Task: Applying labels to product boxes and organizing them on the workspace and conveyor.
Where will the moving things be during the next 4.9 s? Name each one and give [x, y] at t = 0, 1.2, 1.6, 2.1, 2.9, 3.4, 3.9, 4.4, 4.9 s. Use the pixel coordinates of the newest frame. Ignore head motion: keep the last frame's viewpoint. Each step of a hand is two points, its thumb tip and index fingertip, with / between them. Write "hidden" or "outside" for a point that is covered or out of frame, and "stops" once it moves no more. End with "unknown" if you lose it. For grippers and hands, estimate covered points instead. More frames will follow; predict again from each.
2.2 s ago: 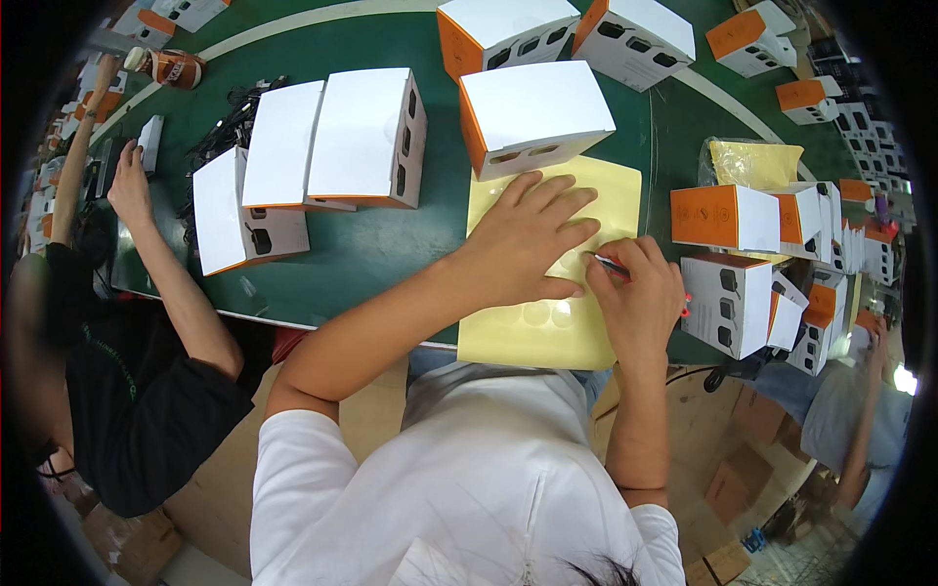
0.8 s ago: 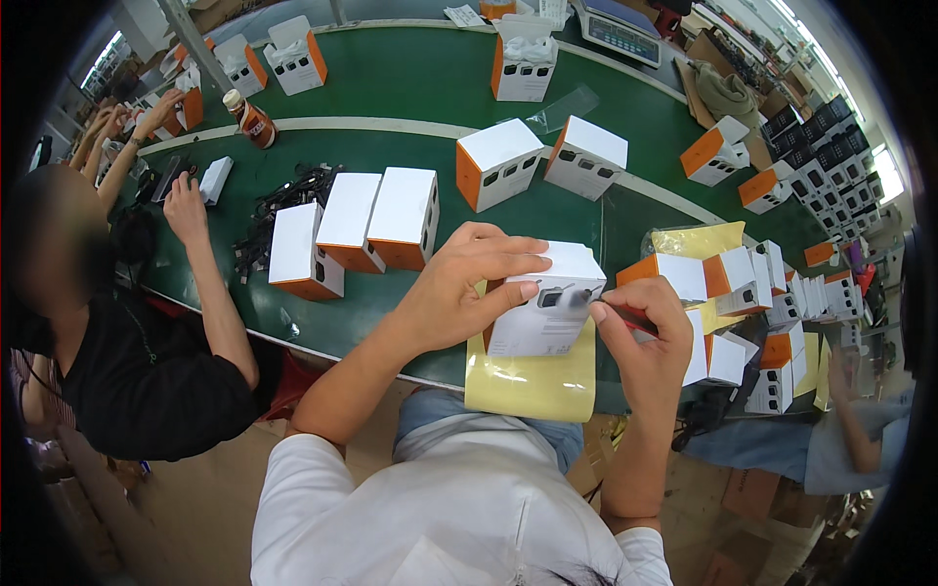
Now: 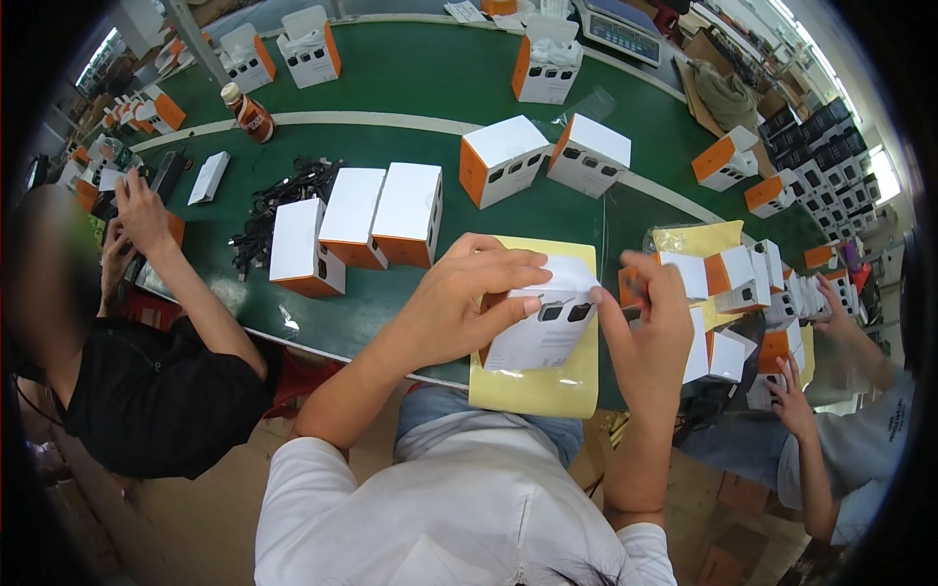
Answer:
red utility knife: [630, 306] [597, 333] [576, 337] [580, 345] [620, 355] [649, 363] [625, 337] [619, 336] [595, 363]
white and orange product box: [539, 312] [528, 211] [530, 214] [530, 214] [528, 210] [529, 255] [535, 291] [527, 295] [573, 228]
left hand: [532, 310]/[545, 281] [522, 272]/[538, 239] [531, 356]/[552, 302] unknown
right hand: [600, 297]/[613, 278] [595, 339]/[590, 315] [563, 338]/[557, 329] [553, 343]/[554, 334] [588, 348]/[599, 344] [614, 353]/[629, 348] [590, 330]/[601, 324] [568, 328]/[616, 323] [583, 336]/[593, 329]

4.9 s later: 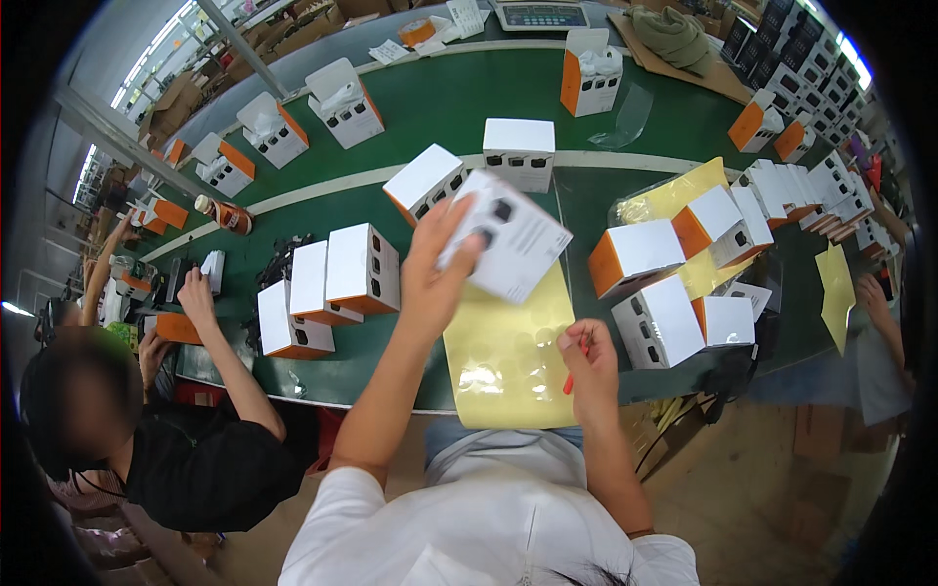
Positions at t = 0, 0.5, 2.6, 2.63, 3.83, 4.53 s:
red utility knife: [576, 363] [583, 379] [551, 341] [551, 341] [598, 332] [552, 317]
white and orange product box: [506, 237] [594, 197] stops
white and orange product box: [519, 152] [533, 157] [470, 231] [470, 231] [479, 272] [498, 321]
left hand: [481, 244]/[477, 201] [531, 160]/[537, 120] [506, 376]/[516, 309] [506, 376]/[517, 308] [453, 286]/[461, 260] [478, 337]/[480, 306]
right hand: [555, 339]/[567, 329] [566, 382]/[573, 357] [513, 349]/[520, 341] [514, 348]/[521, 342] [554, 328]/[568, 318] [515, 311]/[524, 303]

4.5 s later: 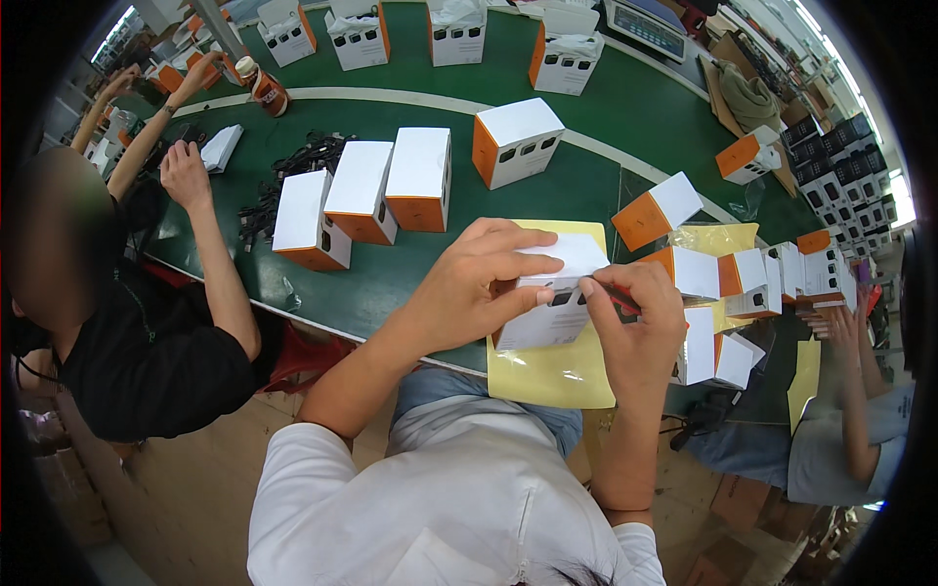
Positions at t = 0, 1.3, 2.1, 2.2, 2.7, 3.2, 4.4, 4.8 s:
red utility knife: [621, 305] [617, 318] [611, 366] [629, 361] [620, 390] [606, 371] hidden hidden
white and orange product box: [550, 290] [538, 305] [546, 254] [539, 233] [644, 161] [635, 173] stops
white and orange product box: [517, 142] [517, 142] [517, 142] [517, 142] [517, 142] [550, 150] [600, 141] [600, 141]
left hand: [540, 300]/[554, 270] [531, 318]/[542, 287] [483, 214]/[501, 201] [490, 201]/[498, 180] [638, 178]/[643, 160] [541, 164]/[547, 120] [340, 240]/[284, 224] [307, 252]/[272, 238]
right hand: [586, 287]/[600, 282] [570, 312]/[575, 290] [584, 332]/[588, 305] [599, 332]/[604, 313] [582, 373]/[586, 353] [583, 369]/[591, 341] [442, 210]/[490, 153] [434, 193]/[490, 152]

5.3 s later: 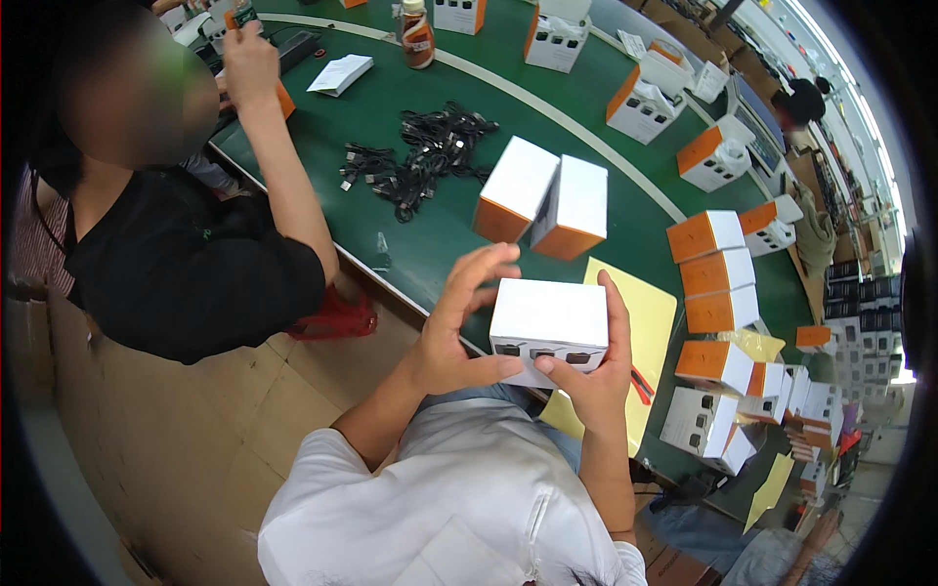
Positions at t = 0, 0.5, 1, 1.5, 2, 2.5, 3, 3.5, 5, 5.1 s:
white and orange product box: [550, 333] [607, 370] [635, 362] [564, 342] [571, 348] [581, 355] [536, 364] [665, 508] [764, 479] [764, 479]
white and orange product box: [516, 190] [516, 190] [516, 190] [492, 199] [605, 314] [669, 327] [573, 319] [716, 464] [773, 491] [773, 491]
white and orange product box: [572, 207] [572, 207] [572, 207] [572, 207] [572, 207] [572, 207] [572, 207] [572, 207] [584, 243] [599, 286]
left hand: [520, 359]/[513, 260] [557, 379]/[577, 318] [568, 340]/[572, 304] [491, 229]/[460, 177] [574, 315]/[578, 208] [601, 326]/[628, 284] [504, 319]/[550, 265] [708, 517]/[732, 410] [552, 231]/[546, 190] [565, 261]/[573, 219]
right hand: [533, 363]/[596, 273] [650, 371]/[644, 331] [678, 364]/[661, 331] [539, 366]/[605, 344] [642, 319]/[668, 237] [719, 351]/[702, 314] [517, 398]/[582, 362] [644, 505]/[745, 503] [711, 433]/[753, 401] [678, 387]/[733, 326]

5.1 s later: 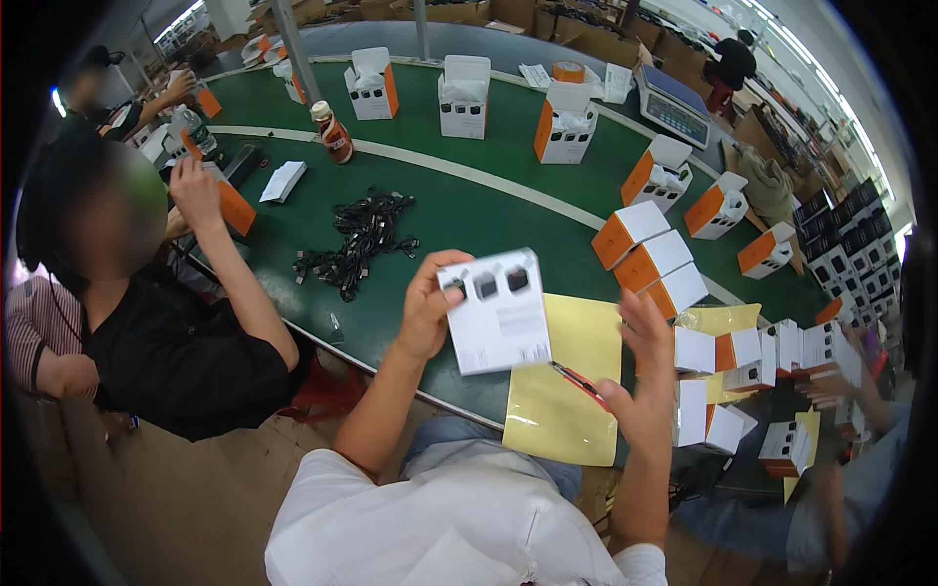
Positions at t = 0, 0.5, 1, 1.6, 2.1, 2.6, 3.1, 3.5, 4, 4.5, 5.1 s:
white and orange product box: [630, 233] [630, 233] [630, 233] [630, 233] [630, 233] [630, 233] [630, 233] [630, 233] [630, 233] [630, 233] [606, 226]
white and orange product box: [494, 311] [691, 381] [766, 504] [783, 445] [801, 440] [801, 440] [801, 440] [801, 440] [801, 440] [801, 440] hidden
white and orange product box: [692, 350] [692, 350] [692, 350] [692, 350] [692, 350] [692, 350] [692, 350] [692, 350] [692, 350] [692, 350] [661, 353]
white and orange product box: [689, 412] [689, 412] [689, 412] [689, 412] [674, 415] [678, 457] [793, 405] [793, 432] [753, 474] [765, 461] [765, 461]
white and orange product box: [725, 428] [725, 428] [725, 428] [725, 428] [713, 428] [723, 443] [770, 493] [771, 466] [800, 470] [800, 470] hidden
left hand: [461, 298]/[465, 259] [560, 302]/[575, 276] [499, 303]/[503, 295] [580, 321]/[581, 308] [639, 395]/[696, 392] [643, 431]/[696, 437] [767, 380]/[812, 383] [776, 412]/[811, 416] [748, 456]/[779, 465] [691, 307]/[691, 276] [593, 216]/[586, 196]
right hand: [598, 381]/[645, 304] [736, 404]/[722, 366] [761, 508]/[773, 528] [774, 432]/[798, 432] [689, 458]/[716, 415] [685, 465]/[722, 432] [748, 500]/[769, 497] [747, 464]/[769, 473] [727, 467]/[755, 481] [740, 471]/[759, 477] [689, 364]/[678, 323]

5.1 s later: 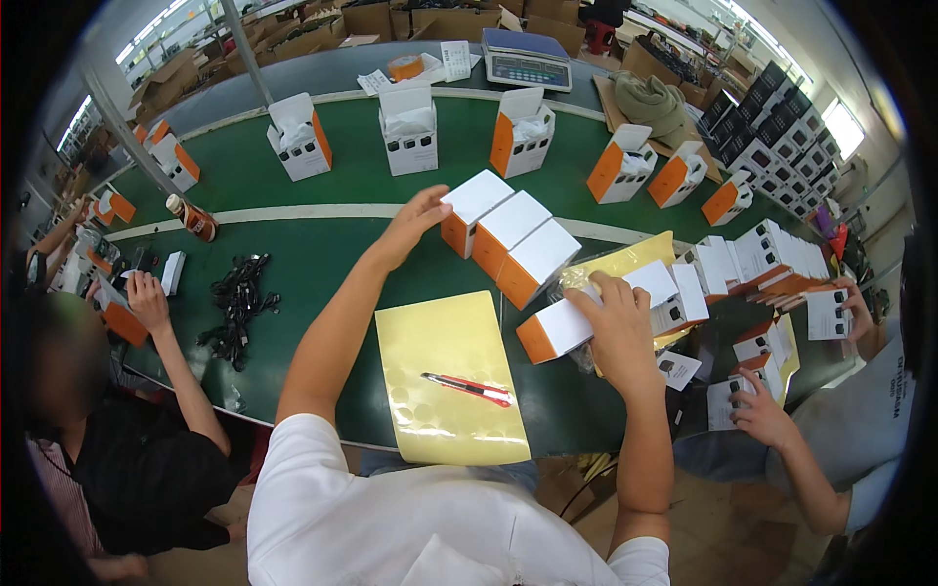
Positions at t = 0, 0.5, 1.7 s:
white and orange product box: [538, 264] [542, 267] [779, 354]
white and orange product box: [509, 233] [513, 236] [772, 312]
white and orange product box: [475, 211] [483, 213] [733, 248]
white and orange product box: [557, 330] [559, 311] [782, 406]
left hand: [449, 207]/[444, 187] [468, 184]/[485, 193] [701, 201]/[711, 209]
right hand: [600, 331]/[571, 291] [523, 350]/[580, 329] [784, 440]/[789, 399]

